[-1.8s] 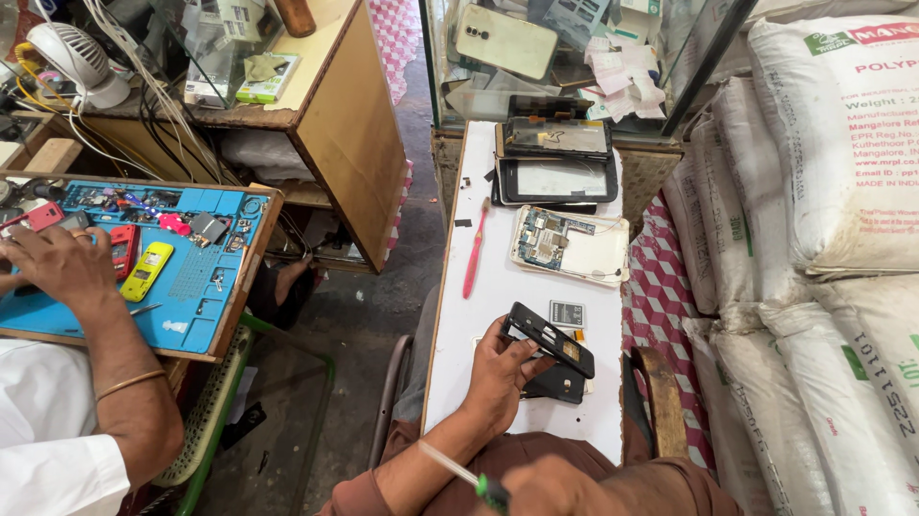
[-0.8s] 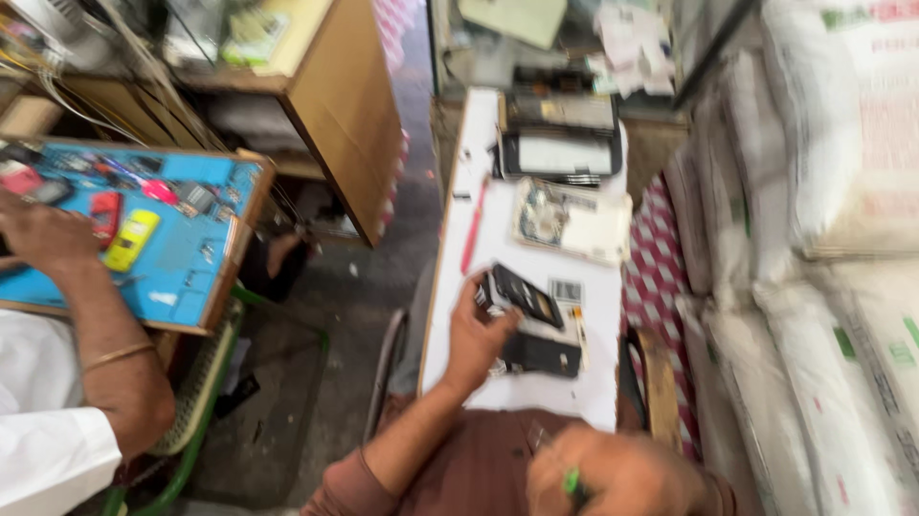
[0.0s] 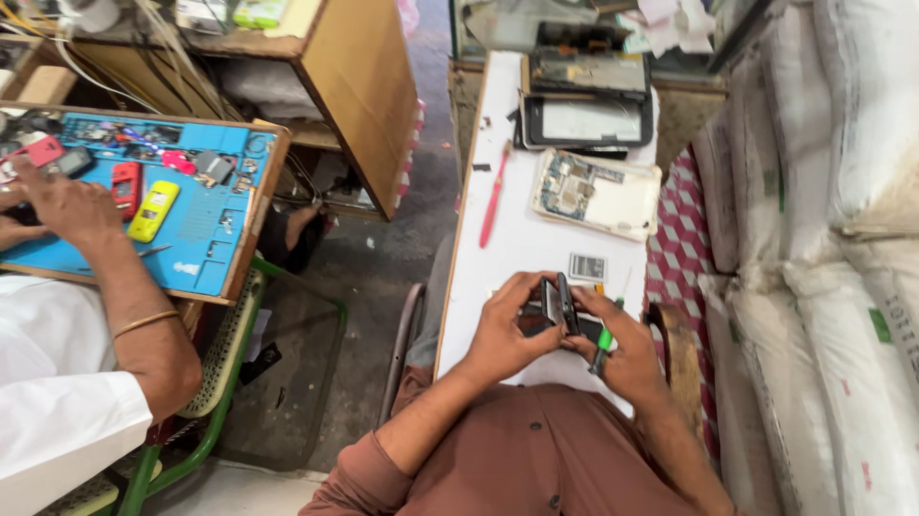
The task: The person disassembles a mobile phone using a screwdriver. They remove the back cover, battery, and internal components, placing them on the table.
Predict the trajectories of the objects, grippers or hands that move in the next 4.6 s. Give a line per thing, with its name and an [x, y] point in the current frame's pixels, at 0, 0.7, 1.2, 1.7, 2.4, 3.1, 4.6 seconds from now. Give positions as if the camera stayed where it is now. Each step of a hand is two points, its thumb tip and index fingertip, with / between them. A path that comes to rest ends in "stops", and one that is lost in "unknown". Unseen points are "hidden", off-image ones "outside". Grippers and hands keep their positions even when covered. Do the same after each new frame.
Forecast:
green and black screwdriver: [606, 337] [594, 353] [591, 344] [615, 335] [618, 329] [626, 321] [624, 320]
black phone front housing with screen: [550, 304] [545, 301] [537, 297] [533, 294] [561, 312] [585, 329] [579, 314]
left hand: [562, 325]/[559, 275] [565, 323]/[555, 274] [555, 317]/[544, 272] [550, 318]/[549, 267] [550, 334]/[567, 285] [567, 350]/[602, 333] [552, 345]/[570, 332]
right hand: [566, 340]/[578, 290] [578, 325]/[577, 302] [566, 326]/[571, 299] [567, 334]/[589, 293] [584, 325]/[599, 284] [612, 316]/[598, 283] [603, 327]/[605, 271]

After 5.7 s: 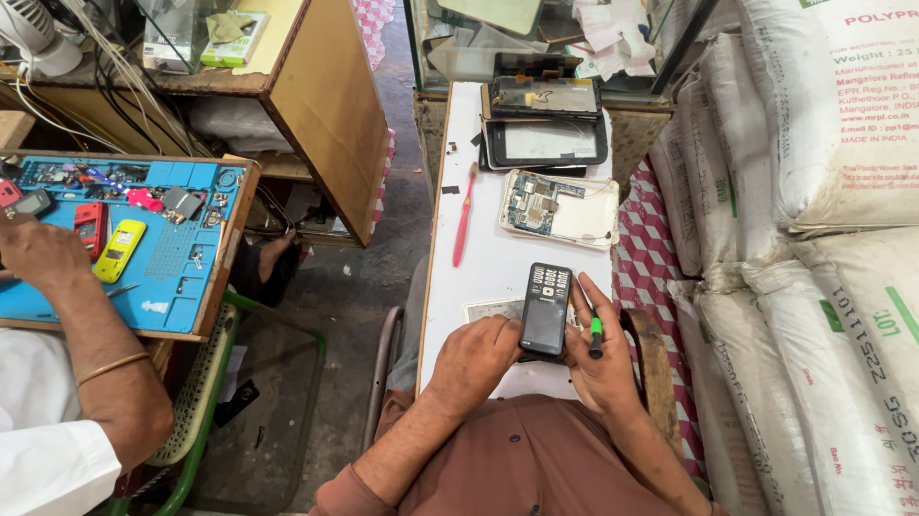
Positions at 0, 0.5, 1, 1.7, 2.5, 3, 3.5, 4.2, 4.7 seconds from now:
green and black screwdriver: [596, 324] [582, 335] [582, 337] [569, 340] [601, 353] [585, 351] [576, 354] [586, 353] [575, 354]
black phone front housing with screen: [546, 311] [544, 308] [544, 309] [539, 302] [523, 295] [527, 301] stops
phone rubber keypad: [550, 284] [552, 283] [550, 283] [549, 279] [532, 271] [536, 277] stops
left hand: [519, 351]/[516, 326] [513, 340]/[514, 314] [525, 339]/[524, 332] [523, 321]/[525, 321] [512, 313]/[513, 315] [517, 319]/[517, 322] [521, 320]/[522, 328] [517, 320]/[519, 322] [525, 323]/[521, 323]
right hand: [563, 331]/[580, 276] [557, 342]/[553, 303] [559, 341]/[550, 322] [548, 339]/[545, 307] [592, 339]/[576, 322] [572, 342]/[574, 324] [563, 345]/[572, 325] [572, 344]/[578, 323] [565, 342]/[570, 320]

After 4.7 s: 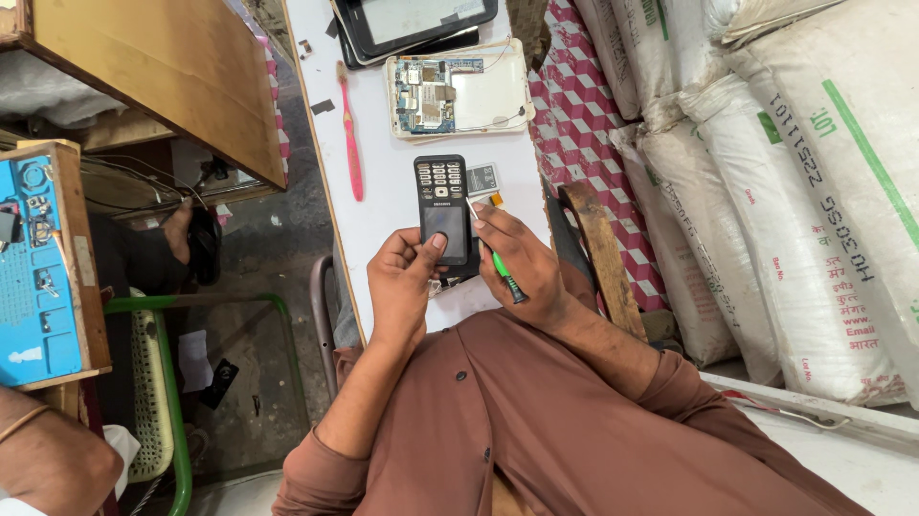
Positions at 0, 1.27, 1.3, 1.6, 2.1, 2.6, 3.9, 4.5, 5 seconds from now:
green and black screwdriver: [495, 258] [523, 227] [523, 225] [518, 219] [491, 259] [486, 258] [495, 253] stops
right hand: [483, 248]/[478, 224] [509, 221]/[494, 205] [512, 220]/[496, 206] [519, 212]/[501, 205] [478, 255]/[468, 227] [474, 248]/[463, 219] [484, 243]/[473, 213] [472, 238]/[463, 208] [477, 238]/[467, 207]

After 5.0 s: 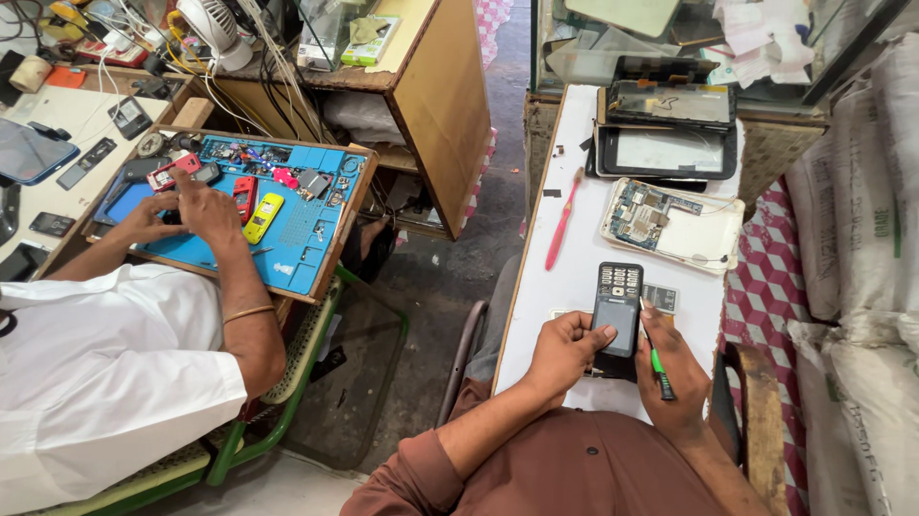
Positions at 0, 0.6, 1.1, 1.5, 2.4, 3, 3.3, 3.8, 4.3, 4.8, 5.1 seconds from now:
green and black screwdriver: [655, 357] [700, 357] [662, 376] [681, 383] [661, 378] [650, 371] [653, 368] [662, 378] [670, 401] [706, 371] [704, 362]
black phone front housing with screen: [616, 308] [623, 316] [620, 315] [622, 318] [624, 320] [623, 317] [619, 316] [611, 314] [595, 302] [596, 282] [615, 286]
black phone rear frame: hidden hidden hidden hidden hidden hidden hidden hidden hidden [622, 300] [646, 309]
phone rubber keypad: [619, 282] [630, 290] [630, 290] [638, 296] [635, 296] [630, 291] [624, 290] [626, 293] [605, 280] [606, 256] [626, 258]
left hand: [613, 330]/[606, 339] [614, 335]/[607, 343] [607, 330]/[607, 335] [605, 329]/[603, 334] [611, 334]/[602, 342] [616, 338]/[606, 343] [613, 337]/[604, 344] [594, 325]/[590, 333] [582, 313]/[581, 324] [579, 294]/[583, 306] [593, 297]/[599, 310]
right hand: [644, 343]/[649, 313] [682, 344]/[668, 322] [648, 366]/[645, 338] [660, 376]/[663, 340] [650, 365]/[652, 333] [644, 354]/[646, 325] [643, 351]/[645, 323] [644, 365]/[642, 337] [652, 381]/[646, 360] [687, 360]/[689, 329] [681, 346]/[684, 318]

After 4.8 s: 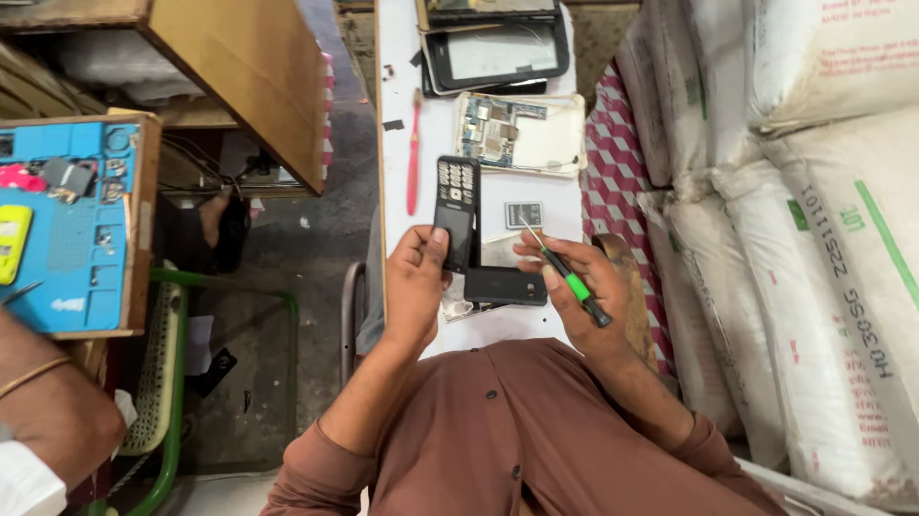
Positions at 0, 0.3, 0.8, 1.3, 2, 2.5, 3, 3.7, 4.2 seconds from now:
green and black screwdriver: [570, 278] [564, 272] [567, 275] [562, 273] [562, 278] [584, 242] [565, 258] [573, 239] [589, 256]
black phone front housing with screen: [455, 214] [473, 213] [479, 222] [485, 226] [489, 221] [490, 221] [489, 221] [482, 232] [503, 257]
black phone rear frame: [475, 229] [499, 233] [512, 234] [519, 239] hidden hidden hidden [526, 255] [526, 255]
phone rubber keypad: [458, 182] [476, 180] [481, 190] [489, 196] [493, 190] [495, 190] [491, 189] [501, 273] [501, 273]
left hand: [441, 231]/[449, 242] [453, 231]/[463, 243] [463, 242]/[471, 251] [468, 246]/[473, 253] [474, 246]/[478, 252] [479, 244]/[478, 251] [480, 245]/[479, 253] [471, 247]/[476, 259] [467, 267]/[463, 259]
right hand: [551, 273]/[548, 240] [541, 262]/[538, 233] [543, 260]/[545, 232] [544, 259]/[546, 230] [544, 258]/[546, 232] [560, 232]/[547, 215] [543, 243]/[540, 218] [559, 234]/[550, 215] [570, 250]/[551, 236]

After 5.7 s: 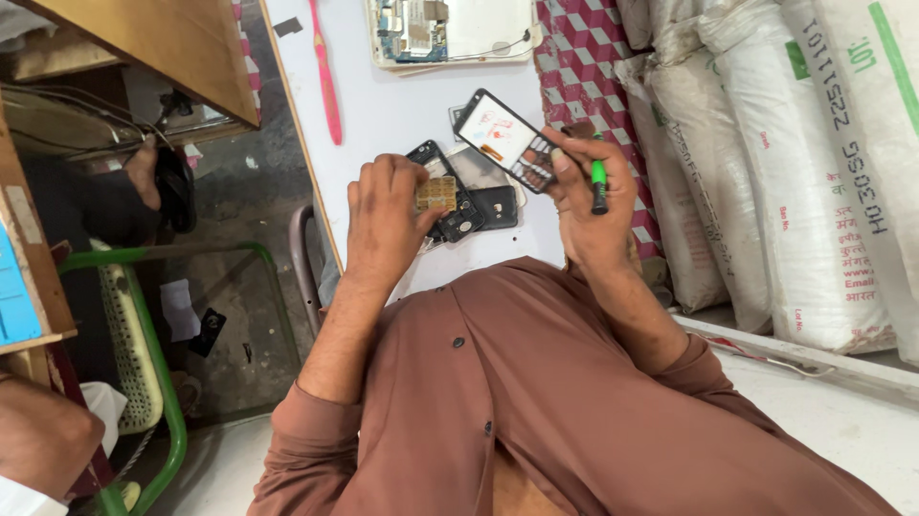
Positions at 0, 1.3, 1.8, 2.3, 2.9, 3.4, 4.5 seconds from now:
green and black screwdriver: [597, 172] [533, 164] [519, 165] [513, 172] [508, 177] [520, 177] [499, 197]
black phone front housing with screen: [508, 140] [448, 121] [452, 123] [448, 130] [440, 128] [437, 137] [466, 187]
phone rubber keypad: [437, 195] [470, 193] [442, 177] [456, 187] [451, 179] [458, 185] [468, 223]
left hand: [441, 213]/[422, 177] [453, 207]/[442, 197] [438, 191]/[421, 170] [440, 196]/[430, 195] [444, 189]/[422, 196] [436, 193]/[425, 179] [443, 219]/[435, 190]
right hand: [560, 162]/[567, 145] [493, 187]/[506, 142] [484, 186]/[499, 149] [489, 181]/[504, 166] [488, 183]/[496, 173] [490, 186]/[507, 176] [464, 207]/[462, 184]

